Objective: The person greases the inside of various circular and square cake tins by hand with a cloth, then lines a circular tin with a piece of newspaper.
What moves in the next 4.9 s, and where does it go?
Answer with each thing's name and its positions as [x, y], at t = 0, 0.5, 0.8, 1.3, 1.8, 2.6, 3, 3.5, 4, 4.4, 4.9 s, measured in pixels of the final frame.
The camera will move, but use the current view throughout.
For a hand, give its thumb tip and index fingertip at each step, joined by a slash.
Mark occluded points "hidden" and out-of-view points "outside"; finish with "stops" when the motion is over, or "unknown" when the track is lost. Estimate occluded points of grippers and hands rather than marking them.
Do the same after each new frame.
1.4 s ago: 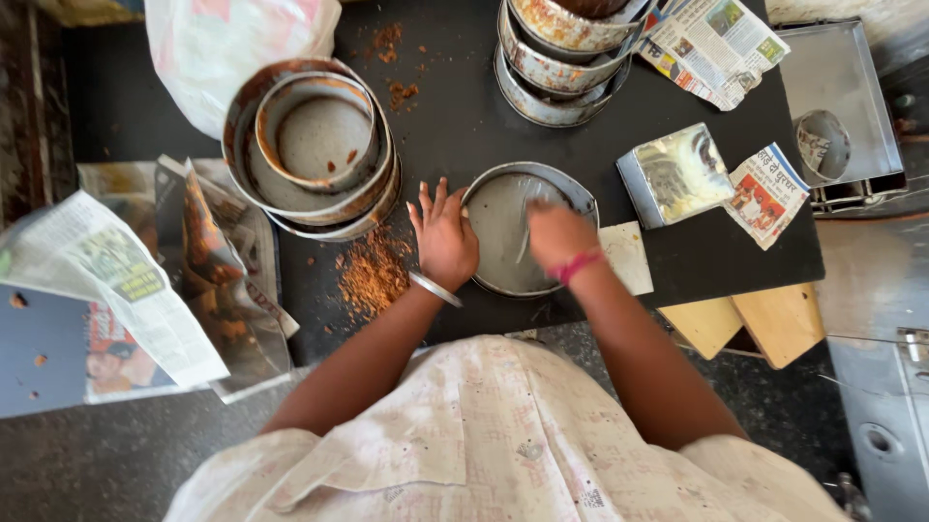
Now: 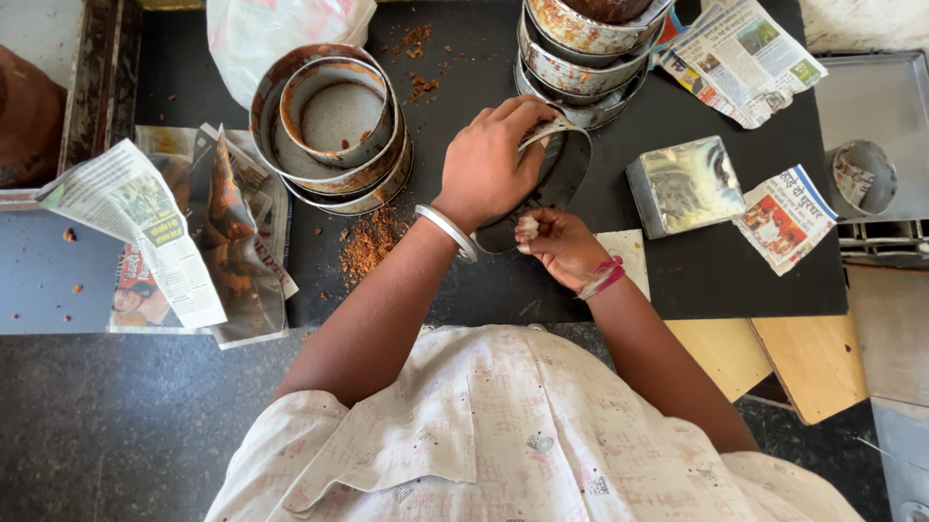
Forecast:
round metal cake tin: [534, 181] [536, 193] [529, 168] [546, 147] [540, 150] [545, 153] [548, 153] [550, 152] [543, 168] [529, 180] [508, 183]
left hand: [541, 143]/[552, 117] [517, 149]/[538, 127] [546, 139]/[553, 111] [574, 106]/[573, 103] [573, 106]/[570, 105] [567, 103]/[569, 101] [576, 110]/[583, 106] [593, 93]/[587, 96] [511, 122]/[529, 82] [524, 140]/[536, 104] [527, 143]/[530, 110]
right hand: [527, 244]/[524, 224] [536, 239]/[536, 226] [545, 202]/[550, 217] [482, 194]/[480, 178] [511, 229]/[512, 207] [469, 209]/[468, 185] [509, 220]/[516, 193] [500, 218]/[502, 212] [481, 238]/[483, 224] [494, 263]/[486, 244] [496, 257]/[509, 239]

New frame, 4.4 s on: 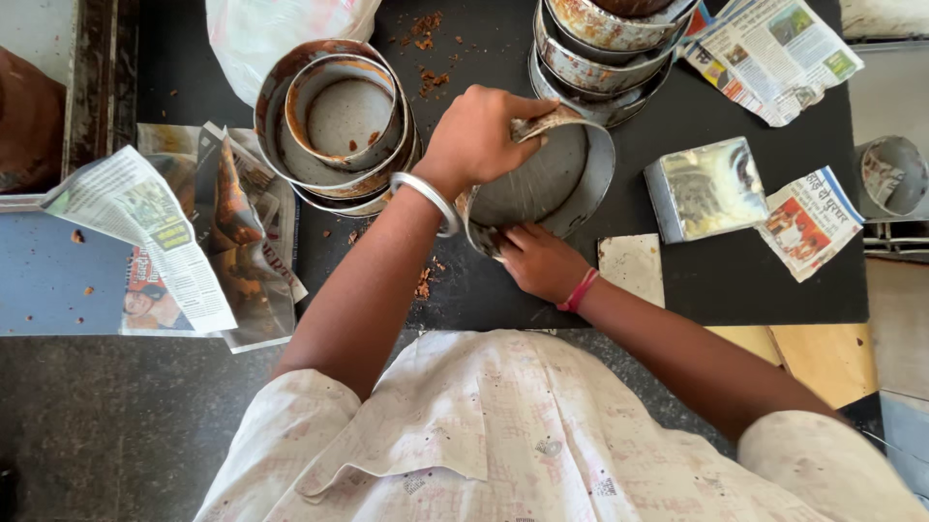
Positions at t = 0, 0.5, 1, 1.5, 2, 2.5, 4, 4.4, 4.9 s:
round metal cake tin: [540, 181] [518, 183] [534, 167] [563, 147] [562, 167] [562, 167] [583, 134] [596, 138] [597, 137]
left hand: [536, 139]/[549, 101] [539, 142]/[543, 108] [573, 95]/[559, 60] [533, 143]/[574, 87] [522, 120]/[552, 76] [531, 157]/[545, 94] [587, 128]/[616, 64] [601, 133]/[629, 69] [607, 124]/[626, 59]
right hand: [502, 263]/[494, 243] [505, 259]/[519, 240] [512, 244]/[492, 226] [515, 225]/[517, 221] [514, 242]/[506, 224] [523, 247]/[516, 234] [679, 166]/[688, 201] [714, 218]/[711, 211] [693, 277]/[718, 239]

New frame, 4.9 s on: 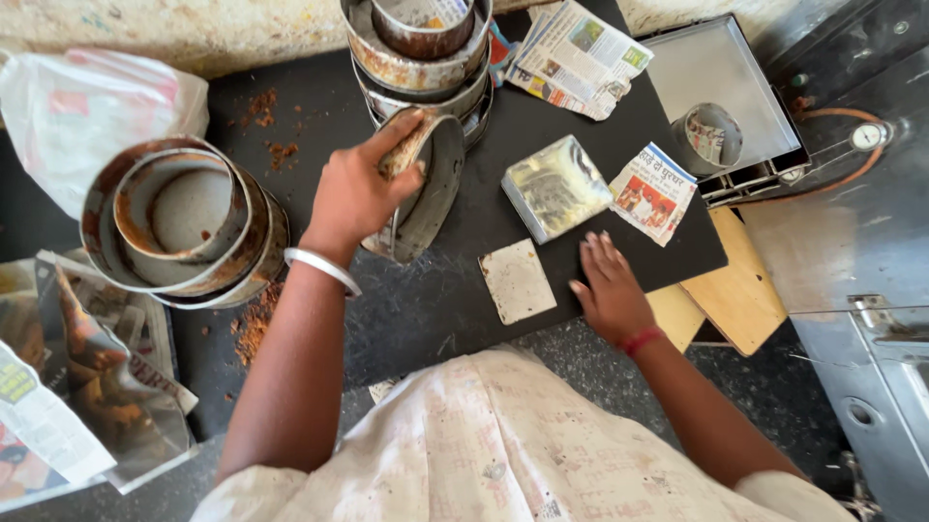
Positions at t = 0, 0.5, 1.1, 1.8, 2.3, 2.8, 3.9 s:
round metal cake tin: [418, 186] [422, 189] [417, 190] [418, 184] [416, 186] [417, 183] [419, 209]
large torn newspaper piece with green pictures: [581, 59] [581, 59] [581, 59] [581, 59] [581, 59] [581, 59] [592, 40]
left hand: [422, 173]/[419, 114] [421, 177]/[414, 117] [426, 189]/[426, 126] [428, 185]/[427, 124] [424, 186]/[424, 124] [425, 179]/[419, 119] [427, 243]/[387, 183]
right hand: [571, 282]/[583, 242] [625, 240]/[593, 237] [560, 230]/[573, 229] [565, 237]/[590, 241] [589, 178]/[593, 207] [532, 264]/[563, 210] [592, 97]/[595, 74]

